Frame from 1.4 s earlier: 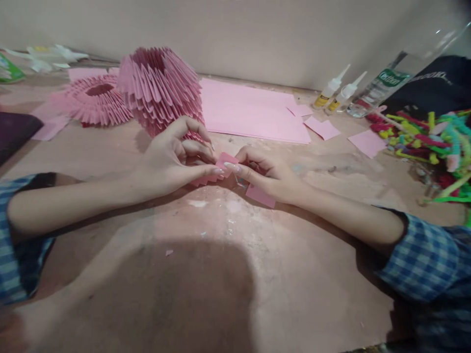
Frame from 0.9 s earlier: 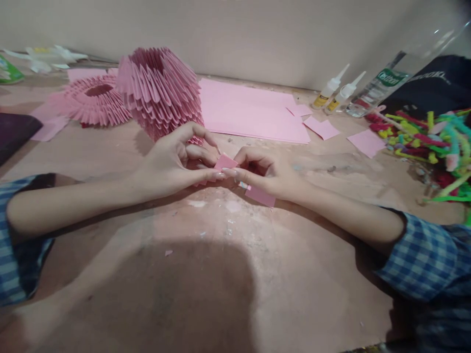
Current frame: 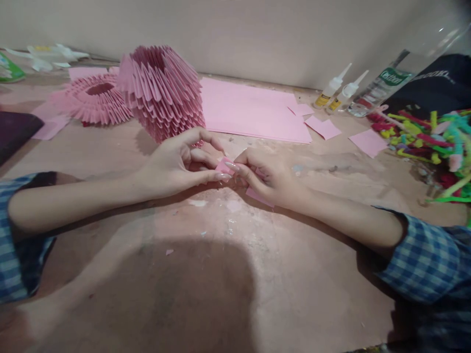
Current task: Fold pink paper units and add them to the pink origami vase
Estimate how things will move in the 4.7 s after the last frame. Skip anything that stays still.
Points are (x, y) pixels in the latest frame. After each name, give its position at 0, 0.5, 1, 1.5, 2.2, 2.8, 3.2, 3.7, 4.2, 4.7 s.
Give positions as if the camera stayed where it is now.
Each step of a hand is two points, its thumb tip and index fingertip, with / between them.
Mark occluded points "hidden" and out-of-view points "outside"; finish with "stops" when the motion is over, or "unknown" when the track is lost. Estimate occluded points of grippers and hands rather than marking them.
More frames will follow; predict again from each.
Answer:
small pink folded paper unit: (224, 167) (223, 167) (227, 166) (228, 168) (234, 169) (226, 177) (228, 181) (235, 166) (234, 173) (227, 174)
left hand: (232, 177)/(223, 155) (235, 182)/(225, 158) (230, 159)/(222, 149) (228, 166)/(226, 151) (221, 180)/(250, 158) (225, 167)/(212, 172) (228, 171)/(206, 190) (217, 180)/(239, 156) (230, 185)/(234, 172) (228, 167)/(230, 166)
right hand: (230, 165)/(233, 180) (227, 167)/(231, 181) (231, 155)/(242, 173) (224, 177)/(232, 186) (232, 183)/(241, 195) (224, 188)/(233, 196) (227, 188)/(225, 201) (230, 174)/(247, 188) (225, 183)/(229, 202) (224, 180)/(227, 159)

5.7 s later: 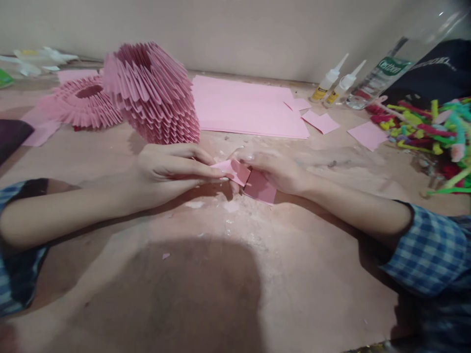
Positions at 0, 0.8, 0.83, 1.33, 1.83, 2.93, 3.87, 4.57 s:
small pink folded paper unit: (233, 172) (227, 179) (228, 180) (228, 200) (228, 196) (232, 196) (230, 196) (239, 190)
left hand: (217, 182)/(233, 177) (224, 176)/(226, 190) (222, 176)/(220, 192) (202, 208)/(222, 203) unknown
right hand: (227, 158)/(228, 180) (222, 174)/(229, 189) (223, 171)/(230, 186) (227, 193)/(218, 180) (237, 190)/(233, 183) (246, 195)/(239, 189) (255, 185)/(244, 193) (249, 184)/(239, 176)

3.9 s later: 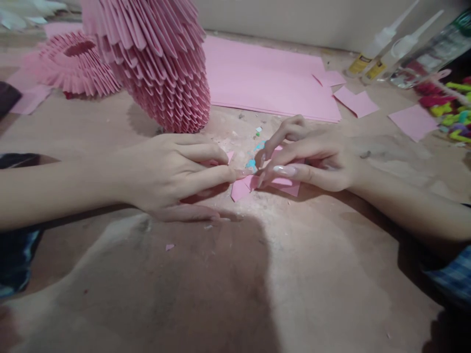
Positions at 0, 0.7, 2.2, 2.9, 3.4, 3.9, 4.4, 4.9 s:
small pink folded paper unit: (244, 185) (254, 178) (238, 153) (238, 158) (254, 172) (257, 185) (253, 175) (249, 166)
left hand: (229, 216)/(235, 185) (232, 184)/(243, 176) (251, 109)/(222, 145) (240, 126)/(223, 146) (236, 188)/(219, 164) (233, 181)/(227, 167) (234, 181)/(234, 174) (236, 173)/(228, 161)
right hand: (277, 174)/(261, 183) (268, 172)/(255, 162) (243, 146)/(257, 176) (242, 146)/(247, 173) (246, 158)/(262, 176) (246, 169)/(270, 183) (240, 166)/(247, 171) (238, 160)/(242, 163)

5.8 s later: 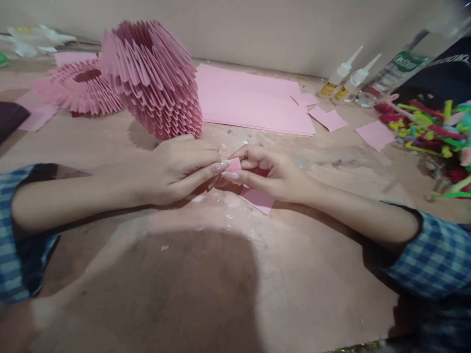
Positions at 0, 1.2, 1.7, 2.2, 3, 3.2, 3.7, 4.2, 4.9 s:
small pink folded paper unit: (233, 168) (235, 151) (231, 158) (233, 166) (233, 171) (234, 172) (237, 174) (237, 174) (238, 159)
left hand: (225, 166)/(209, 183) (230, 159)/(221, 176) (231, 165)/(208, 182) (227, 171)/(210, 187) (233, 159)/(211, 181) (234, 165)/(219, 177) (238, 177)/(214, 191) (237, 173)/(214, 186) (225, 165)/(227, 171)
right hand: (226, 180)/(222, 174) (230, 159)/(241, 148) unknown

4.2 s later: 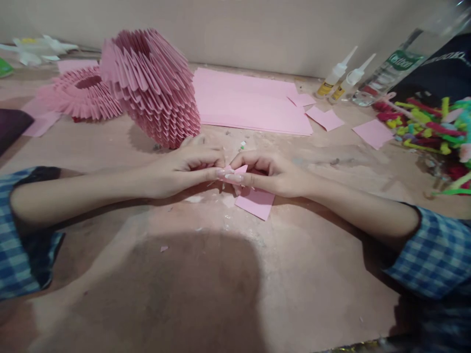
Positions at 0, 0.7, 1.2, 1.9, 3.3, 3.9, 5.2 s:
small pink folded paper unit: (234, 175) (235, 160) (238, 162) (241, 165) (226, 161) (227, 161) (231, 168)
stack of pink origami units: (196, 181) (196, 181) hidden hidden hidden hidden (210, 165)
left hand: (234, 174)/(213, 187) (222, 166)/(225, 173) (220, 177)/(221, 172) (223, 184)/(220, 171) (223, 168)/(226, 169) (220, 156)/(206, 173) (212, 172)/(214, 169)
right hand: (224, 181)/(226, 183) (224, 167)/(228, 165) (225, 164)/(227, 166) (233, 166)/(228, 147) (227, 181)/(223, 147) (223, 168)/(225, 176) (233, 168)/(225, 173)

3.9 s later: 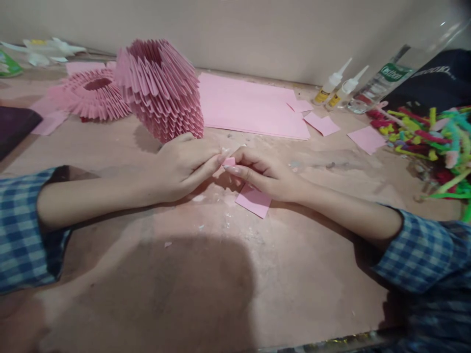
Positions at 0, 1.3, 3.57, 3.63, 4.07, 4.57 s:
small pink folded paper unit: (229, 162) (232, 168) stops
left hand: (223, 157)/(208, 173) (214, 172)/(216, 170) unknown
right hand: (226, 168)/(227, 176) (235, 169)/(226, 174) (231, 169)/(223, 171) (231, 170)/(223, 171) (230, 177)/(224, 176) (231, 168)/(230, 173)

